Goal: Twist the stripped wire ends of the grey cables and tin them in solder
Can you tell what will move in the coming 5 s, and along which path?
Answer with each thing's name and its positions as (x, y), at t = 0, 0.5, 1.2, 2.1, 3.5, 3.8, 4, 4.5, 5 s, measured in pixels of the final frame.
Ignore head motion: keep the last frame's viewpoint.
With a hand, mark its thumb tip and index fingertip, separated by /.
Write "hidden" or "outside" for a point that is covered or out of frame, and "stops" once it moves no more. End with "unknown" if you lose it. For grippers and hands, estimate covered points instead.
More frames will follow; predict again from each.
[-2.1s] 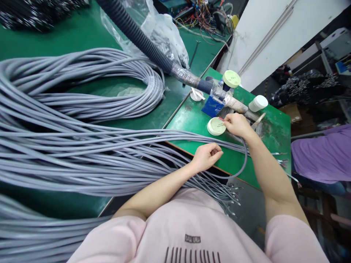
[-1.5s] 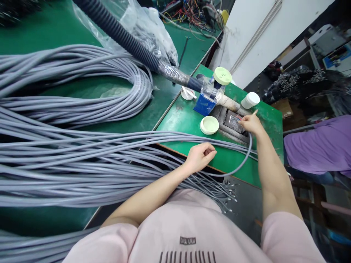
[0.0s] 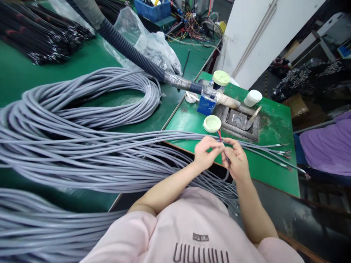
grey cable with stripped wire ends: (228, 171) (227, 169) (226, 175) (221, 169) (246, 121) (255, 117) (270, 117) (267, 117) (271, 119)
left hand: (223, 144)/(221, 145) (226, 152)/(227, 156) (231, 164)/(228, 167) (219, 150)/(221, 153) (215, 145)/(217, 146) stops
right hand: (225, 148)/(224, 140) (227, 153)/(225, 144) (253, 137)/(249, 142) (231, 153)/(229, 145) (222, 107)/(219, 110) (231, 104)/(227, 106) (253, 104)/(248, 106) (255, 107)/(252, 109) (258, 109)/(252, 109)

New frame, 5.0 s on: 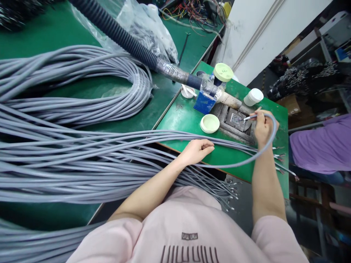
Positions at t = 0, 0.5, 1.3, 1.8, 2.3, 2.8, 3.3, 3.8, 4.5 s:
grey cable with stripped wire ends: (274, 126) (234, 184) (224, 182) (229, 175) (227, 175) (229, 175) stops
left hand: (214, 149)/(214, 148) (227, 163)/(225, 162) (228, 168)/(218, 172) (224, 162)/(219, 158) (222, 156)/(220, 154) (223, 158)/(219, 156) (225, 162)/(219, 162) (225, 158)/(219, 160) (225, 155)/(220, 158)
right hand: (261, 113)/(255, 113) (228, 177)/(231, 169) (221, 182)/(218, 182) (228, 175)/(223, 179) (225, 175)/(220, 178) (227, 174)/(222, 176) (219, 172)/(221, 154) (224, 156)/(220, 154) (224, 151)/(224, 153)

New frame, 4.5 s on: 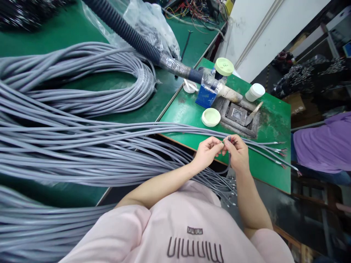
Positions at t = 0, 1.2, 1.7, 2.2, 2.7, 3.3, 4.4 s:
grey cable with stripped wire ends: (229, 161) (253, 148) (263, 159) hidden hidden hidden hidden
grey cable with stripped wire ends: (282, 161) (282, 161) (282, 161) (282, 161) (256, 168) (225, 162) (233, 166)
left hand: (225, 144)/(220, 148) (220, 147)/(219, 149) (220, 147)/(219, 148) (231, 144)/(232, 139) (238, 173)/(236, 169) (228, 144)/(227, 146) (239, 151)/(233, 152)
right hand: (224, 140)/(224, 143) (242, 116)/(244, 117) (263, 127)/(266, 130) (274, 196)/(273, 189) (297, 168)/(286, 157) (223, 181)/(219, 182) (230, 169)/(224, 171)

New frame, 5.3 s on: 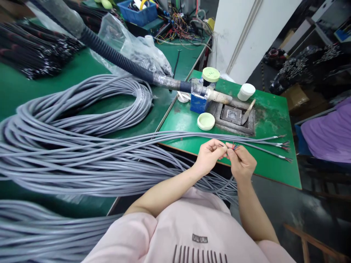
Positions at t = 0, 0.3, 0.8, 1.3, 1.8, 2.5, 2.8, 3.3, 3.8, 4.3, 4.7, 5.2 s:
grey cable with stripped wire ends: (233, 155) (231, 151) (244, 161) (243, 164) (257, 155) (256, 156) (257, 156) (257, 156) (245, 164) (225, 141) (225, 147) (229, 166)
left hand: (228, 147)/(225, 149) (223, 144)/(222, 147) (214, 147)/(214, 149) (214, 147)/(214, 148) (214, 147)/(215, 148) (215, 147)/(215, 148) (214, 147)/(215, 148) (215, 147)/(215, 148) (214, 143)/(214, 142) (215, 139)/(215, 139) (217, 137)/(223, 138) (229, 153)/(230, 153)
right hand: (229, 152)/(226, 146) (226, 146)/(222, 145) (212, 118)/(218, 124) (209, 118)/(211, 121) (237, 112)/(239, 115) (236, 113)/(238, 115) (237, 113)/(239, 115) (237, 113)/(239, 115) (227, 127)/(232, 137) (218, 139)/(217, 144) (224, 149)/(220, 155) (227, 142)/(227, 143)

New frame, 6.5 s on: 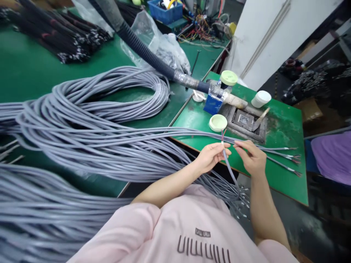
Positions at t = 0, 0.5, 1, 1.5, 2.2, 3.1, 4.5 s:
grey cable with stripped wire ends: (229, 167) (256, 159) (266, 124) (258, 121) (267, 122) (273, 124) (231, 168)
left hand: (225, 145)/(229, 146) (225, 142)/(229, 142) (222, 148)/(223, 148) (223, 148)/(224, 148) (223, 148)/(223, 149) (223, 148)/(223, 148) (232, 149)/(235, 156)
right hand: (237, 149)/(234, 143) (241, 144)/(235, 137) (237, 105)/(233, 109) (225, 103)/(224, 109) (235, 99)/(232, 106) (258, 102)/(255, 106) (234, 177)/(219, 175)

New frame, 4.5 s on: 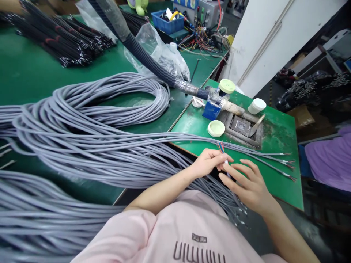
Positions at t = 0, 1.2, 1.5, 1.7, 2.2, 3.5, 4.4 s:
left hand: (229, 156)/(233, 162) (233, 160)/(233, 167) (233, 159)/(233, 167) (232, 159)/(233, 167) (230, 157)/(233, 164) (237, 153)/(238, 150) (228, 158)/(230, 153)
right hand: (231, 183)/(217, 181) (231, 183)/(220, 180) (231, 183)/(220, 180) (231, 184)/(220, 179) (234, 183)/(222, 177) (230, 203)/(226, 197) (275, 170)/(269, 167)

